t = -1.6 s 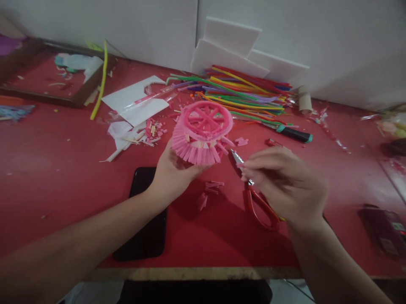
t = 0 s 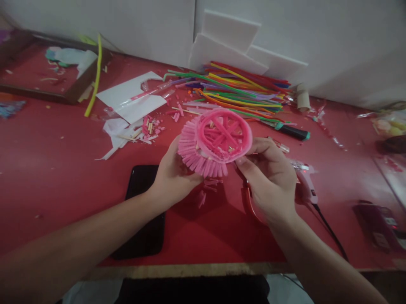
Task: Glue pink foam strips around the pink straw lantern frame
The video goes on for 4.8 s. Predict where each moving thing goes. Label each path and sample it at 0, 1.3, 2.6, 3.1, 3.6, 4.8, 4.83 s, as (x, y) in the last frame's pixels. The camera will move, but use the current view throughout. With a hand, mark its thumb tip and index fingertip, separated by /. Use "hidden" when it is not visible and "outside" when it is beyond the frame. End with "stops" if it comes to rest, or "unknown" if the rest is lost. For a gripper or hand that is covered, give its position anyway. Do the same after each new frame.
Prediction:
pink straw lantern frame: (216, 142) (195, 127) (206, 139) (210, 143) (209, 140) (215, 146) (215, 146)
short pink foam strip: hidden (202, 203) (223, 172) (223, 169) hidden hidden hidden
left hand: (212, 170)/(200, 138) (214, 157)/(193, 133) (216, 171)/(192, 137) (215, 172)/(193, 136) (218, 173)/(197, 136) (220, 181)/(208, 143) (220, 181)/(208, 144)
right hand: (237, 156)/(241, 154) (211, 200)/(206, 203) (230, 181)/(233, 185) (236, 173)/(222, 167) (236, 169)/(225, 157) (236, 168)/(228, 173) (235, 169)/(228, 173)

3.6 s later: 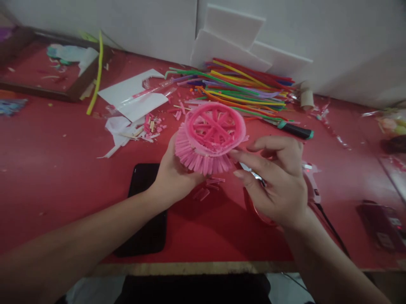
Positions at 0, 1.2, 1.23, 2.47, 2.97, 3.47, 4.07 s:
pink straw lantern frame: (211, 138) (217, 144) (217, 144) (209, 136) (207, 135) (209, 139) (210, 138)
pink hot glue gun: (310, 177) (310, 177) (310, 177) (310, 177) (386, 141) (289, 188) (278, 181)
left hand: (220, 171)/(199, 134) (222, 179)/(210, 141) (222, 179)/(210, 142) (222, 171)/(202, 133) (217, 165)/(198, 131) (212, 164)/(193, 131) (211, 163)/(195, 131)
right hand: (239, 168)/(228, 155) (238, 167)/(231, 171) (238, 167)/(231, 172) unknown

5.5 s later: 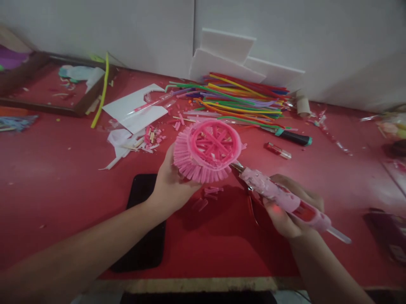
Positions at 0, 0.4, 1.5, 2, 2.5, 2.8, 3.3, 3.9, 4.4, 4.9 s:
pink straw lantern frame: (209, 149) (210, 151) (205, 147) (205, 145) (206, 146) (207, 148) (209, 149) (213, 152) (210, 148) (197, 139)
pink hot glue gun: (284, 198) (281, 196) (279, 190) (317, 180) (292, 176) (297, 181) stops
left hand: (210, 176)/(192, 143) (215, 177)/(193, 144) (209, 174)/(192, 142) (210, 171)/(193, 144) (212, 172)/(196, 144) (213, 173)/(197, 144) (214, 178)/(199, 147) (217, 182)/(202, 149) (220, 179)/(201, 147) (214, 164)/(196, 143)
right hand: (267, 197)/(264, 193) (268, 196)/(265, 193) (268, 195)/(268, 192) (318, 193)/(324, 205) (296, 184)/(306, 196) (280, 183)/(277, 175) (229, 179)/(229, 176) (230, 180)/(229, 181) (232, 182)/(236, 187) (209, 205)/(205, 207)

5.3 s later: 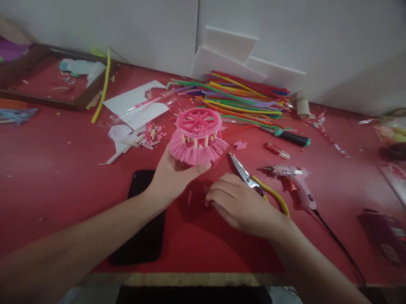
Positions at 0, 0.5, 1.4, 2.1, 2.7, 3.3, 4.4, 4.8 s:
pink straw lantern frame: (198, 136) (204, 142) (213, 151) (212, 149) (216, 152) (216, 153) (201, 138) (212, 149)
short pink foam strip: (207, 202) (221, 189) (228, 172) hidden hidden hidden hidden hidden
short pink foam strip: hidden hidden hidden hidden hidden hidden (224, 191) (236, 167)
left hand: (215, 162)/(198, 143) (218, 172)/(196, 142) (214, 177)/(198, 143) (214, 177)/(201, 143) (220, 185)/(204, 144) (220, 184)/(206, 145) (215, 169)/(193, 139) (214, 177)/(197, 143)
right hand: (214, 200)/(209, 204) (230, 188)/(221, 188) (237, 175)/(229, 174) (241, 179)/(236, 166) (233, 178)/(233, 179) (236, 181)/(236, 183) (233, 186)/(223, 189) (244, 170)/(237, 167)

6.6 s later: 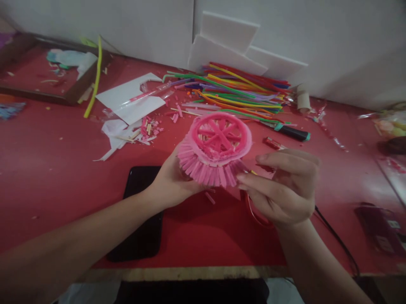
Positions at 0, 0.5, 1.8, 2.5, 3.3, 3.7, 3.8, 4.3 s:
pink straw lantern frame: (216, 148) (218, 149) (222, 153) (225, 158) (228, 164) (229, 167) (229, 168) (232, 170)
left hand: (226, 190)/(210, 136) (223, 187)/(211, 147) (221, 190)/(207, 145) unknown
right hand: (241, 177)/(239, 179) (247, 175)/(243, 180) (237, 184)/(234, 180) (251, 199)/(237, 176) (257, 198)/(231, 186) (268, 201)/(245, 194) (266, 202)/(244, 196) (256, 199)/(235, 196)

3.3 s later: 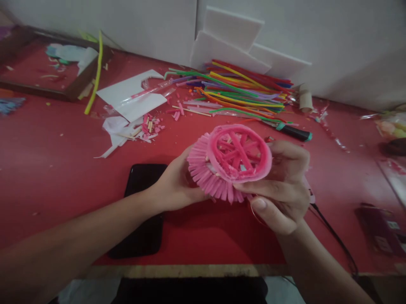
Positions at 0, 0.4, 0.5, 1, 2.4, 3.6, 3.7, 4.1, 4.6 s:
pink straw lantern frame: (230, 162) (231, 165) (232, 166) (234, 169) (218, 147) (247, 165) (240, 157) (221, 146) (207, 142)
left hand: (220, 199)/(218, 154) (219, 202)/(222, 155) (219, 203)/(223, 156) (221, 203)/(223, 158) (218, 185)/(212, 149) (214, 187)/(220, 160) (210, 174)/(216, 153) (205, 168)/(211, 142) (218, 176)/(207, 149)
right hand: (259, 197)/(234, 185) (271, 200)/(248, 193) (269, 201)/(246, 195) (259, 198)/(237, 195) (230, 166)/(229, 168) unknown

